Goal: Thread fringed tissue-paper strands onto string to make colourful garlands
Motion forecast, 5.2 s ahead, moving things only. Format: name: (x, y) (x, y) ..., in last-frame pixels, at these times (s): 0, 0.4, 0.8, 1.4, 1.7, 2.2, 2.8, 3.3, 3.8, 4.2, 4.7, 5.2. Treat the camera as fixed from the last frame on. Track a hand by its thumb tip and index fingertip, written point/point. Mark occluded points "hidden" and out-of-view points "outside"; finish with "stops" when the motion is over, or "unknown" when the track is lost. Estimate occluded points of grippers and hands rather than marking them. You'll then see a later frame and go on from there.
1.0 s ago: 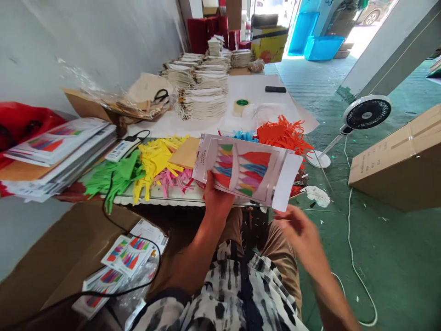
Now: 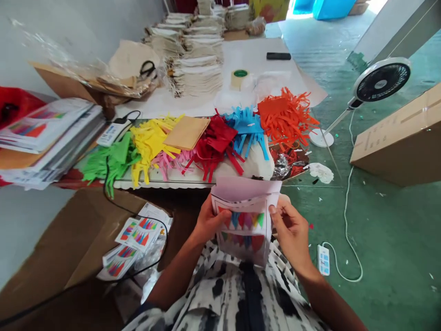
white printed garland envelope: (245, 223) (243, 219) (249, 222) (251, 220) (252, 216) (249, 216) (251, 232) (257, 231) (255, 235) (252, 236) (256, 237) (256, 237)
left hand: (230, 206)/(225, 197) (237, 214)/(225, 210) (245, 225)/(234, 211) (245, 214)/(237, 200) (238, 209)/(235, 192) (234, 197)/(229, 183) (238, 200)/(240, 179) (244, 201)/(232, 184) (240, 204)/(234, 198) (235, 192)/(227, 200) (244, 195)/(246, 192) (244, 195)/(249, 194)
right hand: (270, 210)/(265, 205) (262, 221)/(274, 204) (268, 221)/(275, 206) (269, 218)/(278, 207) (271, 216)/(277, 206) (269, 203)/(274, 196) (271, 208)/(274, 201) (279, 211)/(284, 207) (278, 212)/(282, 208) (274, 214)/(281, 206) (284, 207)/(279, 205) (283, 206)/(272, 199)

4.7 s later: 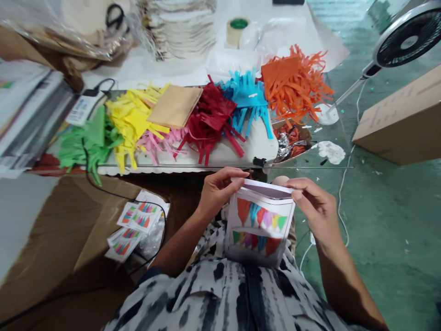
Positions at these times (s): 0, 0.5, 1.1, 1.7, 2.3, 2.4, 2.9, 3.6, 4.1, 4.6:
white printed garland envelope: (260, 224) (260, 224) (265, 226) (268, 226) (267, 226) (267, 226) (270, 230) (273, 227) (273, 227) (270, 223)
left hand: (246, 180)/(248, 176) (246, 180)/(252, 179) (281, 205)/(277, 200) (282, 208)/(276, 202) (286, 211)/(286, 208) (286, 211)/(286, 209) (291, 207)/(298, 207) (291, 206)/(297, 205) (294, 203)/(297, 204) (293, 201)/(296, 200)
right hand: (291, 192)/(285, 189) (290, 190)/(277, 183) (294, 191)/(279, 182) (302, 196)/(286, 185) (301, 198)/(284, 185) (301, 199)/(284, 188) (302, 200)/(286, 192) (305, 199)/(306, 202) (306, 196)/(301, 196) (300, 205)/(298, 196)

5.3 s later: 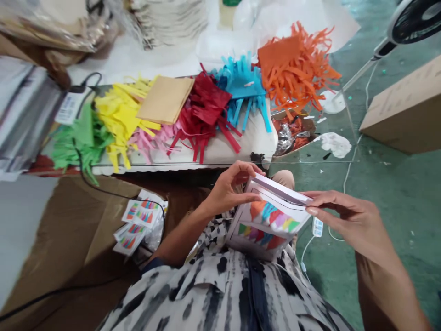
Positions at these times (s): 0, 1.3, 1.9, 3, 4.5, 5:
white printed garland envelope: (267, 221) (258, 220) (257, 221) stops
left hand: (262, 201)/(253, 176) (247, 184)/(252, 181) (250, 195)/(251, 187) (247, 181)/(249, 178) (254, 189)/(256, 182) (266, 198)/(276, 186)
right hand: (308, 211)/(310, 208) (298, 206)/(300, 206) (297, 205)/(299, 205) (295, 206)/(296, 204) (289, 198)/(279, 187) (282, 202)/(282, 175)

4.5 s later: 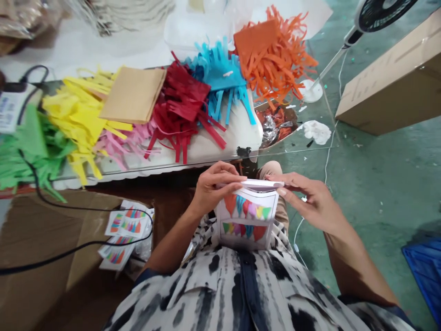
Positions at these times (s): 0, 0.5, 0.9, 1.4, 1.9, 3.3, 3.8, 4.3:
white printed garland envelope: (246, 216) (247, 215) (244, 213) (242, 213) (241, 214) (237, 213) (236, 215) (240, 214)
left hand: (243, 186)/(245, 178) (256, 192)/(265, 179) (252, 189)/(256, 182) (267, 180)/(272, 182) (264, 182)/(268, 186) (259, 181)/(264, 183) (261, 184)/(260, 186) (248, 193)/(249, 190)
right hand: (278, 190)/(268, 181) (272, 195)/(270, 168) (264, 193)/(265, 172) (262, 193)/(261, 173) (261, 192)/(260, 174) (258, 195)/(256, 175) (258, 195)/(256, 180) (264, 193)/(260, 179)

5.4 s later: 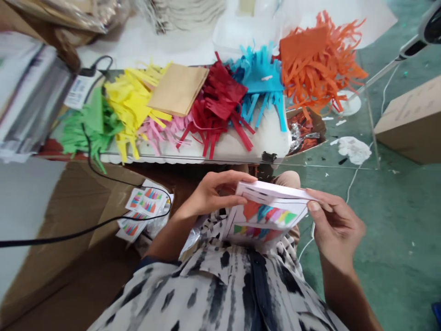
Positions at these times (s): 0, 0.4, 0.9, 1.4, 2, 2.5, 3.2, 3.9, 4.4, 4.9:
white printed garland envelope: (265, 217) (263, 200) (266, 199) (260, 148) (262, 150) (267, 140) (261, 140) stops
tan adhesive dot sheets: (178, 88) (178, 88) (178, 88) (178, 88) (178, 88) (181, 89) (185, 61) (261, 51) (303, 86) (313, 97)
left hand: (247, 204)/(252, 179) (246, 175)/(250, 168) (264, 177)/(261, 165) (267, 90)/(259, 88) (267, 102)/(259, 96) (198, 84)/(193, 84) (136, 21)/(141, 17) outside/(213, 13) (259, 24)/(268, 61) (257, 45)/(253, 66)
right hand: (308, 204)/(310, 192) (306, 200)/(310, 186) (304, 182)/(302, 173) (297, 102)/(299, 91) (288, 107)/(292, 99) (292, 76)/(295, 84) (218, 56)/outside (307, 55)/(311, 57) (364, 69)/(392, 47) (388, 72)/(412, 77)

